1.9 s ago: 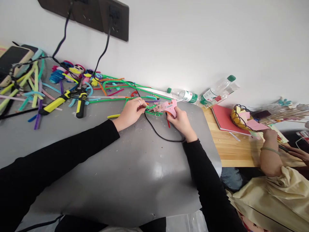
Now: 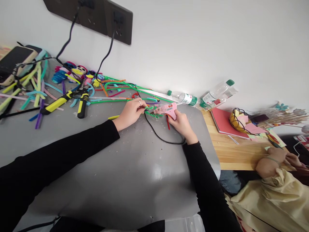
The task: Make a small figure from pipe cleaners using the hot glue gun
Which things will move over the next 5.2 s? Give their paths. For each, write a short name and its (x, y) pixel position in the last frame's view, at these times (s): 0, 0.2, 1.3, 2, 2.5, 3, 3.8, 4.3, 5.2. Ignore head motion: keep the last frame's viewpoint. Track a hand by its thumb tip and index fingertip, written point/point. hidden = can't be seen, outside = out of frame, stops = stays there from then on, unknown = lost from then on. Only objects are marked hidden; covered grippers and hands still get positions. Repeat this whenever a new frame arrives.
pink hot glue gun: (167, 110) (168, 110) (168, 110) (167, 111) (182, 106) (182, 110) stops
green pipe cleaner figure: (150, 111) (149, 111) (147, 110) (145, 107) (148, 107) (150, 107) (152, 114) (151, 111) (150, 116)
left hand: (143, 109)/(145, 110) (142, 107)/(145, 109) (139, 104)/(141, 107) (135, 103)/(140, 104) (139, 102)/(143, 104) (143, 102)/(146, 105) (148, 110)/(150, 110) (145, 107)/(149, 107) (152, 111)/(152, 113)
right hand: (168, 117)/(175, 119) (168, 117)/(175, 118) (168, 117)/(174, 119) (168, 118)/(174, 120) (179, 113)/(184, 113) (189, 109)/(190, 109) (156, 117)/(152, 113) (157, 113)/(155, 109) (155, 116)/(154, 114)

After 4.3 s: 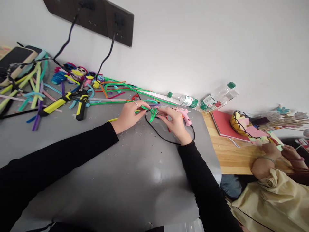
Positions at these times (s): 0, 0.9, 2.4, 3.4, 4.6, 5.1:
green pipe cleaner figure: (151, 113) (149, 118) (157, 111) stops
left hand: (145, 109)/(149, 109) (152, 114)/(152, 116) (146, 107)/(148, 108) (149, 111)/(149, 115) (149, 111)/(148, 114) (145, 109)/(146, 113)
right hand: (157, 116)/(155, 111) (155, 118)/(154, 117) (163, 110)/(166, 114) (162, 112)/(168, 116) stops

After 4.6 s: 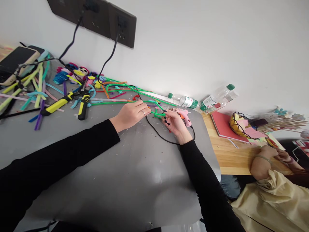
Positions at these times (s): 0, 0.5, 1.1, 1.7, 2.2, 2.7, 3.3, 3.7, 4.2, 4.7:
green pipe cleaner figure: (158, 113) (157, 113) (158, 114) (154, 115) (154, 115) (154, 116) (153, 119) stops
left hand: (150, 111)/(149, 114) (147, 110)/(147, 114) (147, 113)/(147, 115) (147, 110)/(146, 112) (148, 109)/(146, 112) (151, 115)/(155, 104) (152, 122)/(155, 114) (152, 122)/(153, 116) (152, 125)/(156, 116) (150, 121)/(154, 117)
right hand: (163, 111)/(169, 116) (162, 113)/(167, 116) (161, 111)/(165, 114) (157, 116)/(160, 117) (156, 118)/(159, 118) (157, 119)/(160, 119) stops

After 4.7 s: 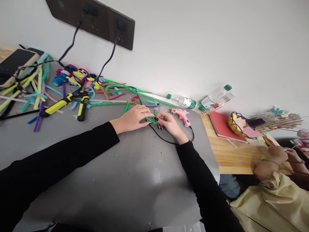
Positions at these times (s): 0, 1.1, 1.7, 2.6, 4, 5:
right hand: (155, 121)/(158, 121) (157, 122)/(156, 123) (153, 120)/(152, 119) stops

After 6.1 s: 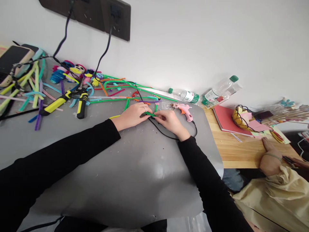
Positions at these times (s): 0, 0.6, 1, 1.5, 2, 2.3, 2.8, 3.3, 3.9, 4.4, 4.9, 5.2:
green pipe cleaner figure: (151, 114) (151, 115) (151, 114) (151, 114) (152, 114) (147, 108) (146, 107) (148, 109) (148, 109) (149, 107) stops
left hand: (149, 115)/(151, 115) (149, 116)/(153, 116) (149, 114)/(152, 115) (149, 114)/(151, 114) (149, 113)/(151, 114) (144, 108)/(147, 109) (145, 107)/(148, 106) (146, 109)/(148, 107) (148, 105)/(148, 106) (149, 109)/(150, 103) (146, 107)/(148, 106) (144, 104)/(147, 105)
right hand: (153, 117)/(152, 118) (152, 118)/(153, 118) (152, 117)/(153, 117) (153, 117)/(153, 117) (154, 116)/(152, 115) (150, 109)/(148, 111) (152, 109)/(148, 108) (151, 111)/(149, 109) (154, 107)/(154, 111) (157, 106)/(157, 110) (156, 107)/(157, 111) (153, 109)/(154, 110)

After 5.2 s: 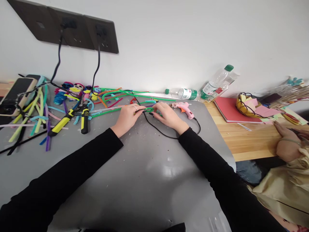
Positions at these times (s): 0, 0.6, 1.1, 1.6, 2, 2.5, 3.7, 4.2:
left hand: (143, 109)/(146, 109) (146, 111)/(147, 112) (147, 112)/(148, 114) (146, 112)/(148, 115) (147, 111)/(148, 115) (146, 112)/(149, 111) (146, 114)/(150, 110) (143, 112)/(149, 108)
right hand: (152, 113)/(153, 113) (149, 115)/(147, 114) (150, 114)/(147, 115) (151, 113)/(147, 115) (151, 113)/(148, 115) (152, 110)/(149, 112) (152, 114)/(149, 118) (150, 115)/(147, 111)

